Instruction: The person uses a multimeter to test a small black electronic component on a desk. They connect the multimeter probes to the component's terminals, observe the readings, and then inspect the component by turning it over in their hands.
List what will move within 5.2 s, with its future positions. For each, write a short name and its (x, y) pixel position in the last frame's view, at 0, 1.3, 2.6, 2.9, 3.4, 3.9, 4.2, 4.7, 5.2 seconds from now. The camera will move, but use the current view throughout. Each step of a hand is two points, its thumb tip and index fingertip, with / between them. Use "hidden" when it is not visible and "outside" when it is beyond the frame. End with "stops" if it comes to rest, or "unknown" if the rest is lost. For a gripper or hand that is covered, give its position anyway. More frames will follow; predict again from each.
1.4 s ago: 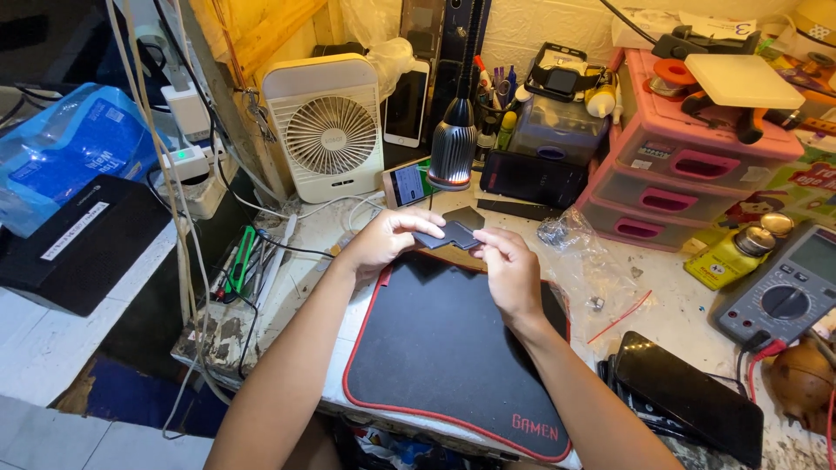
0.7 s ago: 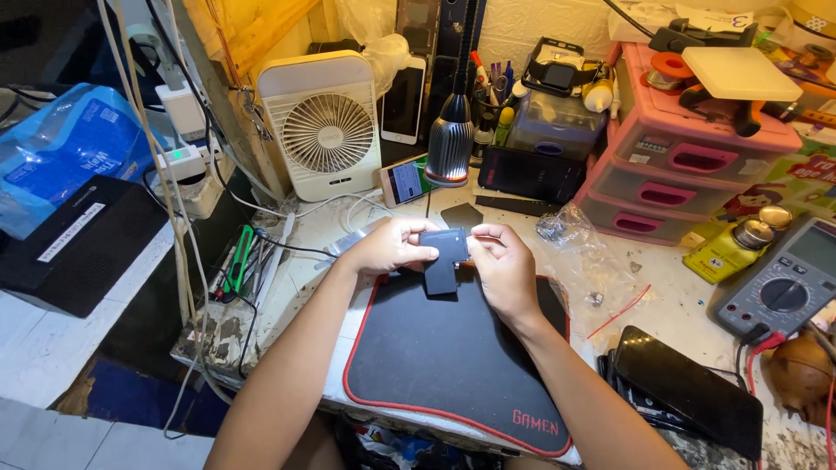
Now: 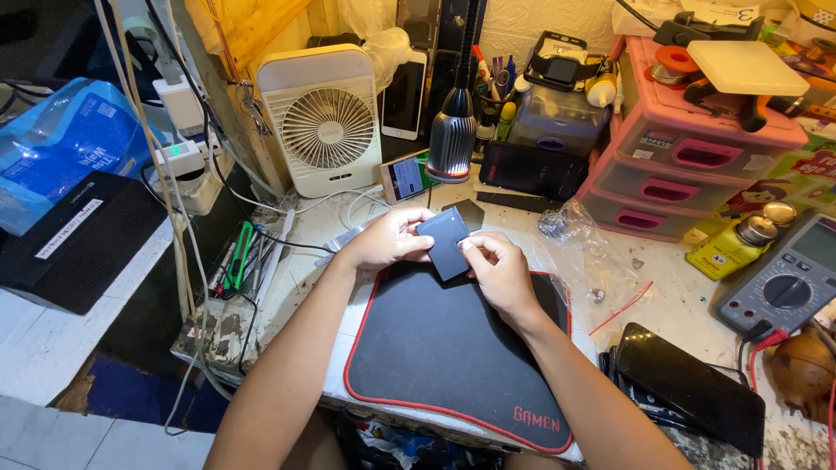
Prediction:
black L-shaped phone battery: (447, 243) (439, 244) (449, 240) (466, 257) (452, 214) stops
left hand: (437, 245)/(445, 231) (430, 242)/(440, 233) (422, 206)/(445, 223) (439, 255)/(459, 260) (428, 223)/(447, 219) (430, 228)/(446, 215) stops
right hand: (468, 247)/(461, 248) (461, 253)/(466, 236) (477, 231)/(479, 219) (490, 223)/(494, 208) (478, 235)/(474, 218) stops

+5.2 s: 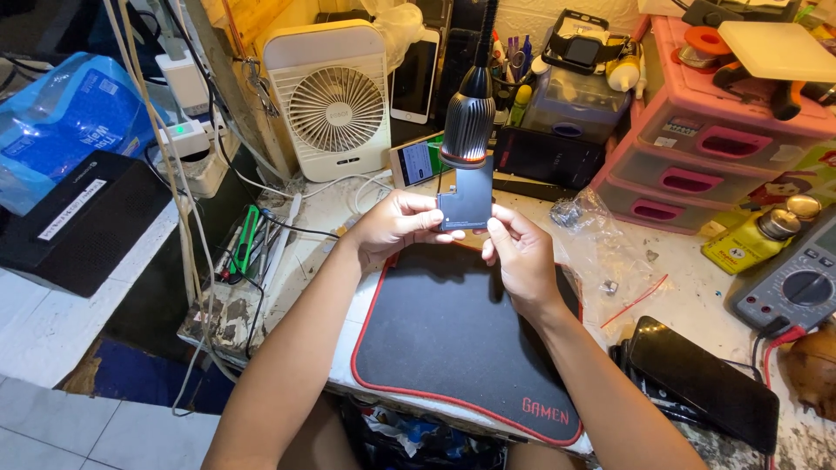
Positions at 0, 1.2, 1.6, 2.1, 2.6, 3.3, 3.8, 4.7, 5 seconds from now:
black L-shaped phone battery: (468, 201) (421, 214) (427, 220) stops
left hand: (445, 217)/(460, 203) (373, 155)/(468, 202) (385, 159)/(473, 205) (396, 161)/(473, 209) (401, 160)/(473, 208) stops
right hand: (493, 223)/(487, 205) (443, 250)/(445, 245) (449, 249)/(461, 223) (452, 248)/(460, 222) stops

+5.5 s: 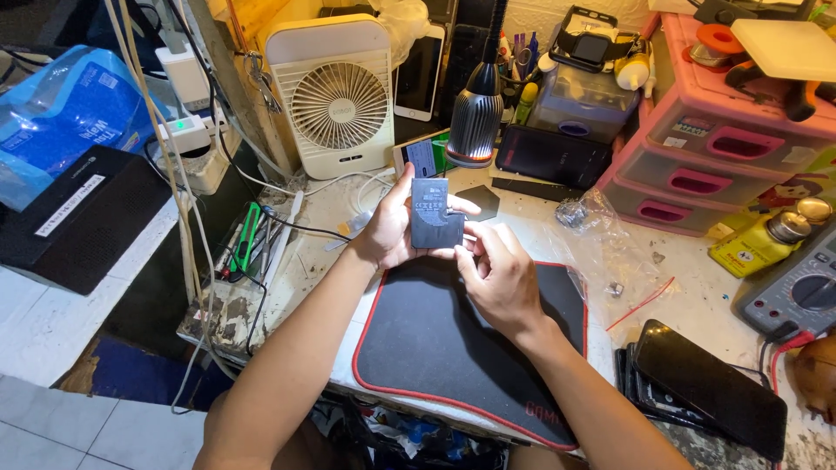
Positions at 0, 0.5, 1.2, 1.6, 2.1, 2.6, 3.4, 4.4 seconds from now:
left hand: (408, 159)/(475, 207) (408, 159)/(475, 207) (409, 158)/(471, 205) (408, 159)/(471, 204) (409, 160)/(471, 205) (412, 160)/(474, 204) (412, 161)/(474, 206) (433, 182)/(460, 199)

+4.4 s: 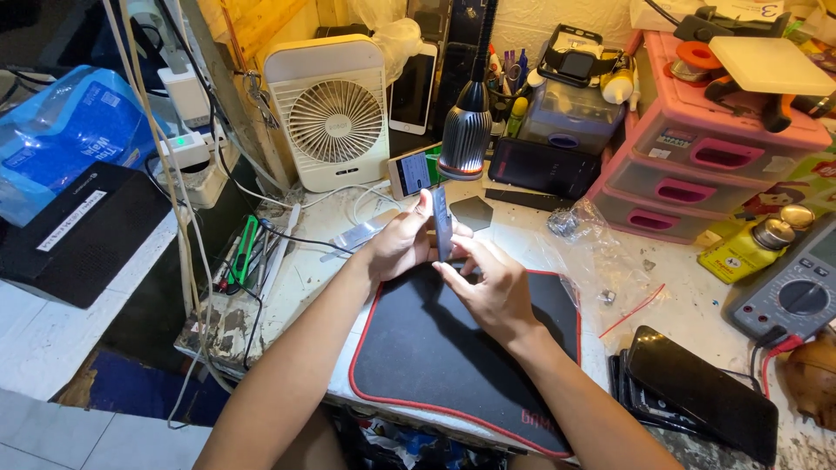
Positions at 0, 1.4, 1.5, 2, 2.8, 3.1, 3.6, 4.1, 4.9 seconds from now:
black L-shaped phone battery: (441, 225) (462, 218) (462, 219) (462, 218) (459, 219) (458, 219) (460, 220) (461, 219) (467, 216)
left hand: (427, 194)/(454, 210) (447, 210)/(449, 219) (448, 209)/(449, 219) (445, 209)/(449, 217) (446, 216)/(445, 216) (447, 218)/(442, 215) (441, 212)/(444, 217) (446, 211)/(445, 218) (446, 207)/(455, 206)
right hand: (442, 265)/(451, 241) (483, 237)/(476, 228) (484, 236)/(475, 229) (483, 236)/(474, 233) (479, 238)/(471, 236) (479, 239)/(470, 238) (481, 235)/(471, 232) stops

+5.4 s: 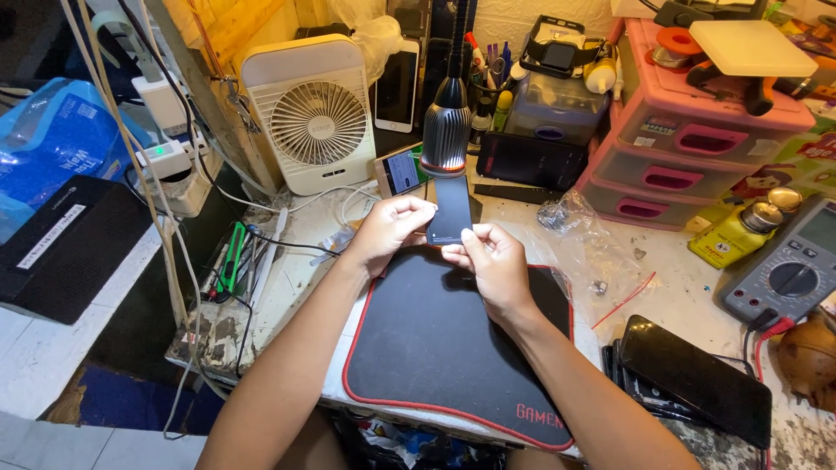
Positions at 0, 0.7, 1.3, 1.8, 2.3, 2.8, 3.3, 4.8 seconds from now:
black L-shaped phone battery: (451, 214) (451, 215) (447, 213) (450, 213) (455, 208) (452, 208) (452, 209) (426, 216)
left hand: (434, 208)/(437, 209) (432, 213)/(438, 212) (428, 211)/(432, 212) (425, 202)/(434, 203) (434, 214)/(445, 200) (427, 210)/(444, 197) (430, 210)/(447, 197) (403, 182)/(461, 197)
right hand: (468, 233)/(461, 232) (465, 236)/(464, 239) (458, 231)/(458, 240) (470, 232)/(465, 224) (476, 231)/(467, 213) (471, 233)/(463, 209) (470, 234)/(463, 210) (439, 260)/(425, 233)

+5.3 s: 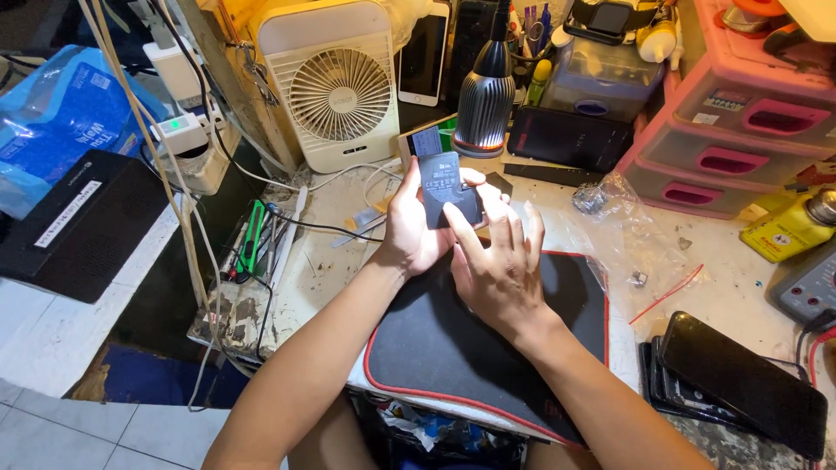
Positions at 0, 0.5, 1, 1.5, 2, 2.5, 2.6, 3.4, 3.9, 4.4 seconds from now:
black L-shaped phone battery: (447, 191) (448, 192) (448, 192) (448, 191) (451, 208) (467, 235) (471, 240) (487, 224) (480, 228) (468, 240)
left hand: (414, 159)/(466, 164) (415, 161)/(468, 167) (415, 160)/(468, 165) (416, 159)/(468, 167) (416, 153)/(484, 174) (440, 176)/(500, 211) (448, 185)/(504, 223) (480, 220)/(476, 216) (471, 221)/(465, 231) (459, 215)/(466, 217)
right hand: (458, 242)/(445, 206) (457, 239)/(445, 203) (457, 241)/(444, 205) (460, 242)/(446, 203) (502, 221)/(507, 186) (501, 217)/(487, 202) (501, 216)/(482, 208) (504, 226)/(502, 226) (497, 230)/(489, 237) (476, 241)/(472, 243)

